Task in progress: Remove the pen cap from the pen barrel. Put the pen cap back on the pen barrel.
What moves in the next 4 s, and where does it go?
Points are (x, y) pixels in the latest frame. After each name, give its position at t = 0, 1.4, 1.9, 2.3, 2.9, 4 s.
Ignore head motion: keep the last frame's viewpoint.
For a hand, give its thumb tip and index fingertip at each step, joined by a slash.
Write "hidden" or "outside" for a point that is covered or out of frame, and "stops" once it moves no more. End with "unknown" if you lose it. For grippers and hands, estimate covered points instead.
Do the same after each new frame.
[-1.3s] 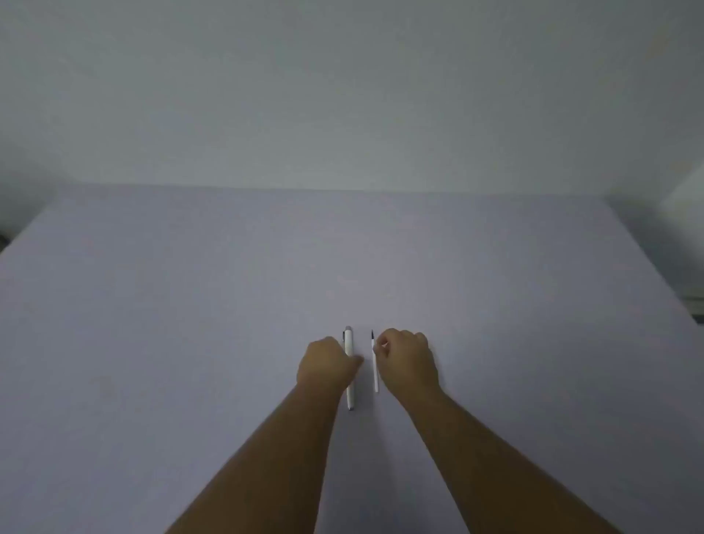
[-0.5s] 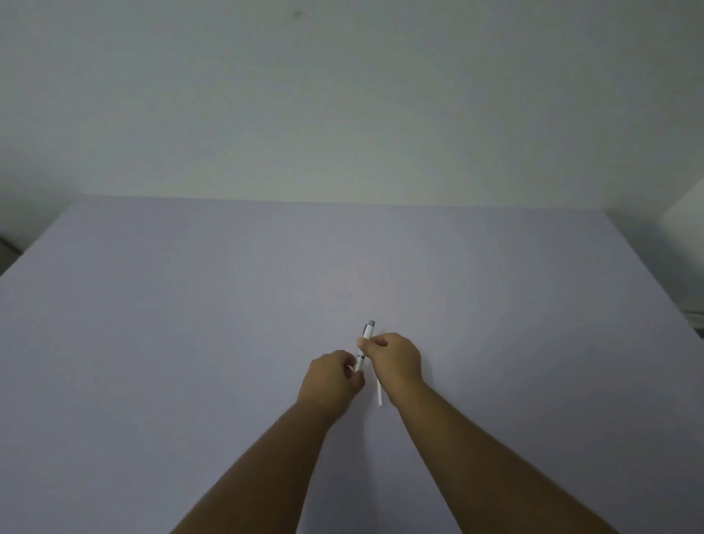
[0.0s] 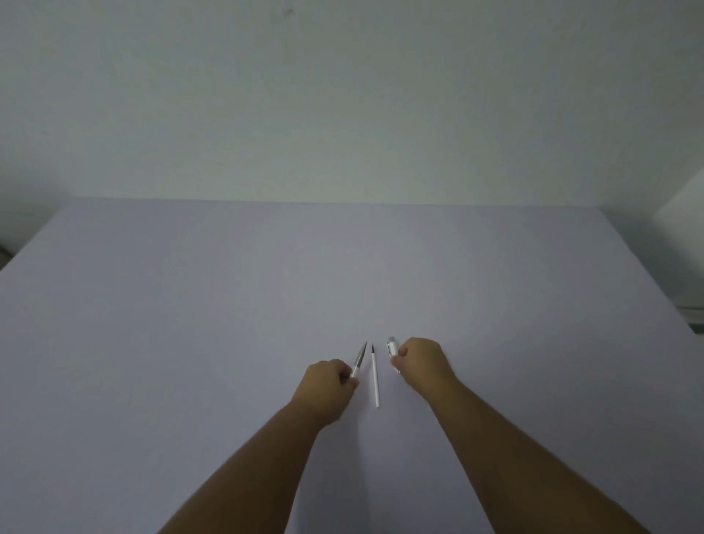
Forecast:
white pen cap with clip: (394, 351) hidden (393, 370) stops
silver pen tip section: (361, 355) (369, 352) (376, 352) (370, 358) (371, 356) (375, 354)
right hand: (394, 350)/(401, 368) (365, 344)/(363, 351) (366, 349)/(365, 345) (363, 345)/(367, 352) (367, 345)/(371, 350) (372, 350)/(369, 347)

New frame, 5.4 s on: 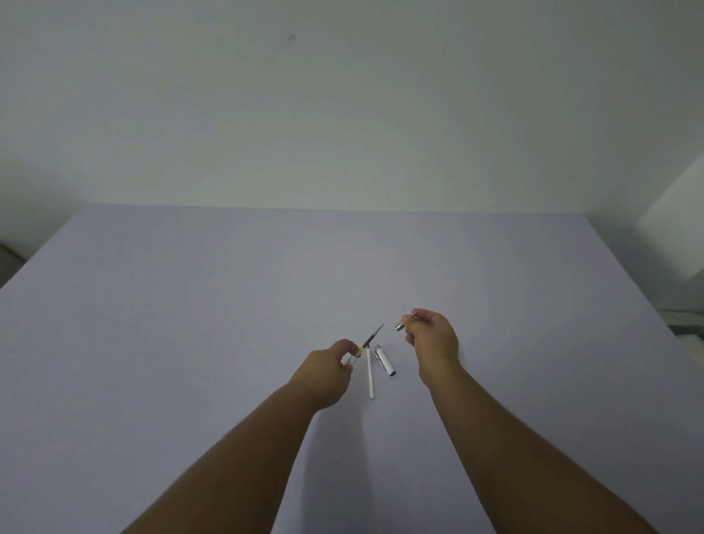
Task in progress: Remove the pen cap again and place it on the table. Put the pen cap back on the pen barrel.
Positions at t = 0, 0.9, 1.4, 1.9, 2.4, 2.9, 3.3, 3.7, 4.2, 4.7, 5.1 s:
white pen barrel: (351, 361) (354, 369) (365, 363) (358, 370) (350, 365) (336, 366) (346, 367) (353, 364) (360, 363) (351, 364) (354, 364)
silver pen tip section: (406, 324) (403, 349) (402, 362) (402, 362) (402, 362) (402, 362) hidden hidden hidden (398, 361) (394, 325)
white ink refill: (370, 370) (370, 370) (370, 370) (370, 370) (370, 370) (361, 363) (372, 336) (370, 343) (373, 347) (363, 346) (366, 349)
clear refill with dark ink: (367, 342) (373, 354) (403, 334) (417, 361) (419, 370) (421, 379) stops
left hand: (346, 361)/(357, 354) (353, 370)/(363, 364) (367, 362)/(376, 353) (355, 373)/(357, 366) (348, 370)/(346, 367) (335, 374)/(333, 371) (346, 373)/(343, 371) (353, 370)/(350, 368) (361, 367)/(359, 366) (353, 366)/(363, 349) (354, 369)/(364, 353)
right hand: (405, 318)/(409, 313) (405, 358)/(401, 354) (409, 328)/(403, 331) (418, 357)/(421, 364) (407, 346)/(410, 355) (376, 369)/(372, 365) (373, 337)/(368, 343) (368, 340)/(369, 350) (374, 330)/(375, 344) (408, 356)/(412, 360) (395, 328)/(392, 334)

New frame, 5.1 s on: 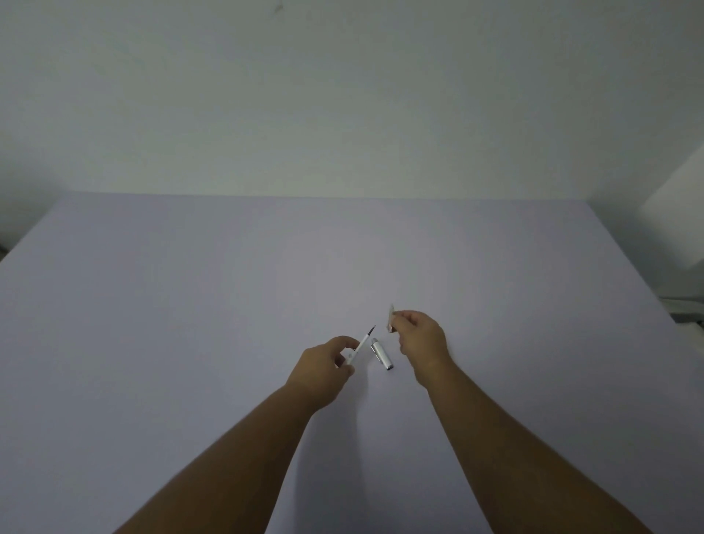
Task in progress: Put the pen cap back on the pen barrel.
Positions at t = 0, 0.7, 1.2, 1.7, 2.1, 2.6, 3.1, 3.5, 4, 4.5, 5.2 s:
white pen barrel: (350, 359) (355, 354) (357, 349) (352, 346) (354, 343) (352, 340) (357, 343) (357, 344) (356, 348) (340, 372) (340, 370)
white pen cap with clip: (382, 355) (382, 355) (382, 355) (382, 355) (382, 355) (382, 355) (382, 355) (382, 355) (382, 355) (382, 355) (368, 306)
silver pen tip section: (392, 318) (374, 326) (371, 329) (365, 330) (369, 326) (364, 324) (368, 331) (369, 329) (367, 335) (353, 338) (353, 336)
left hand: (350, 364)/(360, 347) (358, 356)/(359, 339) (358, 353)/(356, 349) (353, 349)/(350, 345) (355, 347)/(350, 340) (353, 345)/(348, 340) (359, 349)/(354, 344) (360, 349)/(355, 343) (357, 353)/(352, 346) (353, 369)/(341, 362) (357, 367)/(344, 361)
right hand: (393, 321)/(390, 328) (372, 332)/(371, 332) (360, 326)/(369, 337) (360, 315)/(361, 330) (356, 315)/(373, 334) (358, 312)/(359, 320) (359, 309)/(369, 330) (359, 320)/(364, 329) (356, 324)/(363, 334) (388, 338)/(390, 346) (368, 295)/(367, 301)

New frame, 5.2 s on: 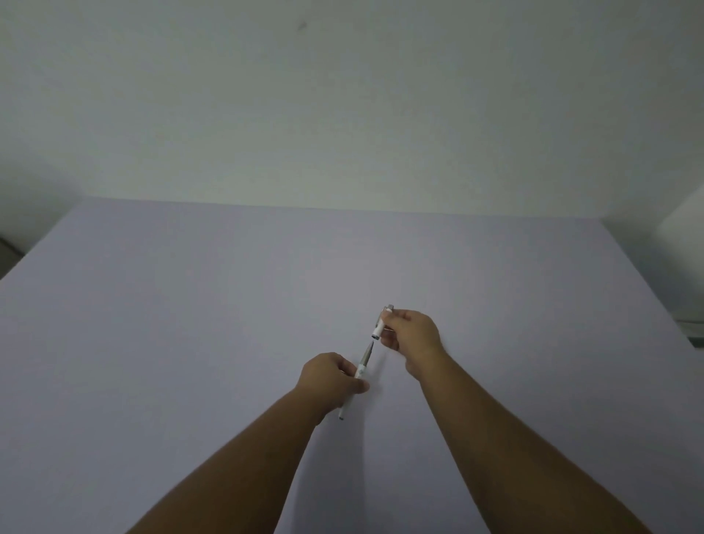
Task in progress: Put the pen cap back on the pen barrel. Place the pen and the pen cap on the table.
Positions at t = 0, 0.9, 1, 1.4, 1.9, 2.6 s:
white pen cap with clip: (382, 323) (370, 345) (367, 347) (362, 356) stops
clear refill with dark ink: (432, 392) (432, 392) (432, 392) (405, 381) (382, 383) (381, 382)
left hand: (370, 385)/(357, 379) (370, 378)/(360, 375) (368, 380)/(357, 377) (365, 385)/(354, 384) (369, 382)/(354, 385) (370, 384)/(356, 395)
right hand: (382, 311)/(381, 317) (399, 332)/(393, 347) (423, 349)/(423, 361) (411, 382)/(411, 383) (384, 377)/(386, 380) (383, 378)/(387, 380)

